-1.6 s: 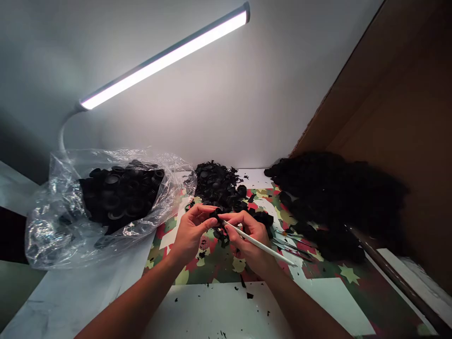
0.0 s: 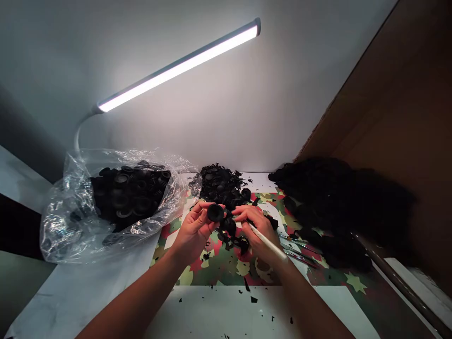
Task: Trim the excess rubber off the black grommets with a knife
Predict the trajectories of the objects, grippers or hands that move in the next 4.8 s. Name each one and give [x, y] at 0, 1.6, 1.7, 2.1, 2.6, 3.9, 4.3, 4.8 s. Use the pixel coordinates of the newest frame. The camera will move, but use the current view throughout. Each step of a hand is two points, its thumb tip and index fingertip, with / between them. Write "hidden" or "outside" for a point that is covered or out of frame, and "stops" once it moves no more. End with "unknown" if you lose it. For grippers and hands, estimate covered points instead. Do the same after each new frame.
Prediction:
white-handled knife: [266, 240] [254, 216] [260, 210] [269, 216] [261, 225] [256, 236] [254, 238] [259, 228]
black rubber grommet: [215, 213] [209, 210] [173, 185] hidden hidden hidden hidden hidden
black rubber grommet: hidden hidden hidden hidden [228, 225] [226, 218] [225, 218] [221, 211]
left hand: [210, 210]/[211, 208] [209, 212]/[214, 206] [171, 190]/[177, 183] [138, 179]/[139, 173] [226, 229]/[229, 222] [231, 223]/[227, 212] [230, 221]/[226, 213] [217, 207]/[211, 203]
right hand: [244, 224]/[240, 229] [239, 216]/[234, 222] [246, 211]/[238, 213] [267, 204]/[243, 219] [240, 217]/[242, 222] [236, 220]/[235, 228] [235, 220]/[232, 223] [234, 216]/[238, 228]

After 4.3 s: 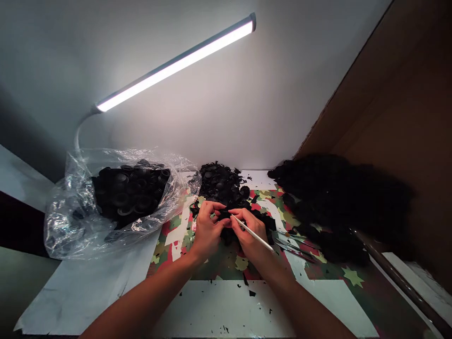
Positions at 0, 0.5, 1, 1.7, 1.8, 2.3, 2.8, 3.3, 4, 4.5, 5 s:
white-handled knife: [252, 234] [257, 224] [261, 222] [256, 216] [257, 214] [227, 228] [246, 202] [272, 204] [281, 195] [234, 210] [225, 212]
black rubber grommet: [224, 215] [220, 207] [225, 212] [225, 213] [226, 212] [221, 216] [220, 212] [219, 203] [219, 205] [217, 206] [222, 206]
left hand: [229, 217]/[225, 209] [216, 204]/[210, 200] [227, 215]/[226, 204] [228, 217]/[227, 209] [226, 215]/[225, 209] [228, 218]/[228, 218] [225, 216]/[222, 209] [220, 208]/[218, 196] [217, 205]/[214, 200] [213, 201]/[209, 202] [216, 210]/[225, 199]
right hand: [233, 216]/[230, 219] [232, 213]/[236, 224] [237, 213]/[240, 223] [231, 214]/[235, 210] [231, 214]/[232, 209] [232, 214]/[229, 220] [238, 203]/[241, 209] [250, 196]/[239, 206] [261, 189]/[261, 199] [229, 207]/[227, 203] [230, 214]/[225, 208]

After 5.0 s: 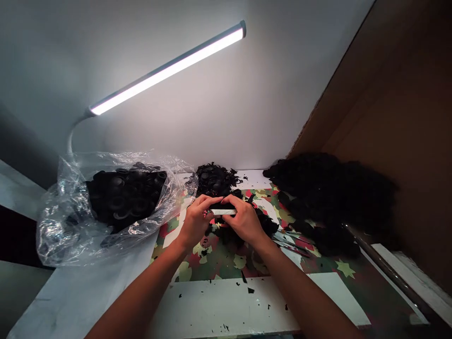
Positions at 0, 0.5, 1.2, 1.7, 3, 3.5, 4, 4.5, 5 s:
white-handled knife: [222, 212] [224, 202] [238, 212] [243, 205] [249, 196] [259, 200] [252, 228] [252, 235] [249, 245]
black rubber grommet: [220, 206] [218, 214] [214, 211] [214, 216] [220, 231] [217, 227] [213, 223] stops
left hand: [214, 210]/[222, 199] [223, 217]/[221, 209] [216, 214]/[217, 203] [214, 214]/[213, 211] [231, 239]/[222, 234] [222, 228]/[216, 223] [220, 229]/[217, 224] stops
right hand: [228, 214]/[222, 208] [230, 207]/[231, 211] [219, 210]/[221, 210] [220, 215]/[226, 214] [236, 200]/[239, 211] [244, 197]/[240, 217] [226, 221]/[225, 224] [222, 226]/[222, 230] [223, 229]/[221, 234]

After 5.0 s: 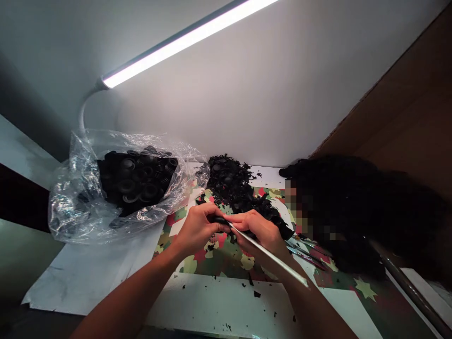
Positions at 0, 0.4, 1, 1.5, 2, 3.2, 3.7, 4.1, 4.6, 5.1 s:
white-handled knife: [266, 252] [257, 255] [263, 249] [255, 256] [242, 268] [309, 224] [331, 222] [288, 224] [273, 233] [266, 237]
black rubber grommet: [221, 221] [225, 224] [218, 218] [216, 220] [214, 221] [155, 178] hidden hidden hidden hidden
black rubber grommet: hidden hidden hidden hidden hidden hidden hidden [239, 200] [236, 211] [236, 208]
left hand: [228, 228]/[225, 224] [234, 233]/[228, 229] [218, 222]/[226, 218] [213, 224]/[223, 223] [211, 225]/[220, 226] [165, 178]/[164, 171] [210, 183]/[207, 188] [239, 203]/[239, 199] [236, 216]/[233, 207] [236, 211]/[234, 203]
right hand: [236, 230]/[234, 235] [235, 227]/[226, 224] [235, 229]/[234, 237] [231, 234]/[227, 238] [227, 234]/[221, 240] [284, 197]/[282, 204] [299, 197]/[298, 205] [264, 206]/[262, 208] [249, 214]/[247, 220] [246, 215]/[241, 216]

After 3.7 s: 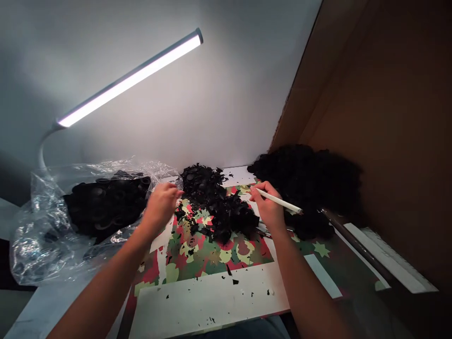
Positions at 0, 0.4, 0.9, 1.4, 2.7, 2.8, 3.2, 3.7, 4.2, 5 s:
white-handled knife: [277, 201] [248, 211] [235, 222] [231, 227] [238, 219] [237, 221] [231, 236] [244, 209] [240, 223] [207, 233]
black rubber grommet: hidden [213, 203] [206, 212] [205, 209] [204, 209] [204, 210] [202, 211] [197, 206] [200, 212] [197, 214]
left hand: [181, 193]/[180, 198] [214, 205]/[212, 201] [207, 216]/[203, 209] [204, 211]/[202, 205] [204, 213]/[201, 207] [204, 213]/[201, 207] [203, 214]/[200, 209] [192, 207]/[189, 202] [203, 215]/[206, 205] [198, 216]/[202, 210]
right hand: [252, 187]/[254, 194] [228, 202]/[227, 204] [214, 211]/[214, 217] [212, 212]/[209, 215] [211, 209]/[213, 216] [210, 212]/[212, 219] [208, 216]/[206, 222] [220, 204]/[224, 213] [210, 212]/[212, 218] [200, 222]/[203, 216]

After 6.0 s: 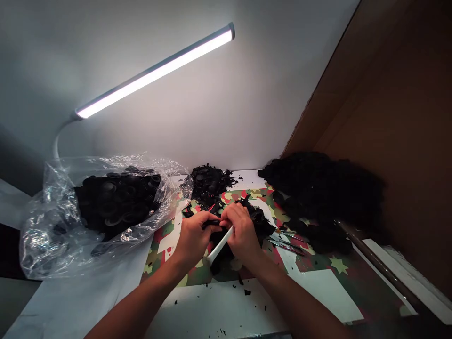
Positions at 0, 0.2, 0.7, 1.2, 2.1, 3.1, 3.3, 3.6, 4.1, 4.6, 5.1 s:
white-handled knife: [220, 246] [225, 275] [224, 238] [234, 243] [238, 221] [227, 235] [223, 241] [239, 220] [253, 203] [250, 212] [231, 236]
black rubber grommet: [215, 223] [204, 215] [211, 219] [215, 221] [210, 212] [210, 221] [211, 223] [220, 225] [223, 232] [211, 210] [202, 205]
left hand: [216, 226]/[222, 224] [210, 216]/[210, 217] [214, 218]/[213, 216] [213, 217]/[211, 217] [211, 214]/[210, 205] [218, 222]/[221, 218] [216, 224]/[223, 221] [217, 224]/[225, 222] [220, 233]/[222, 232] [207, 210]/[210, 201] [197, 202]/[200, 200]
right hand: [227, 220]/[222, 227] [229, 222]/[224, 234] [217, 217]/[215, 219] [227, 224]/[225, 226] [224, 210]/[222, 220] [218, 220]/[214, 216] [221, 221]/[216, 223] [227, 215]/[226, 222] [236, 203]/[237, 210] [229, 205]/[227, 212] [223, 222]/[221, 228]

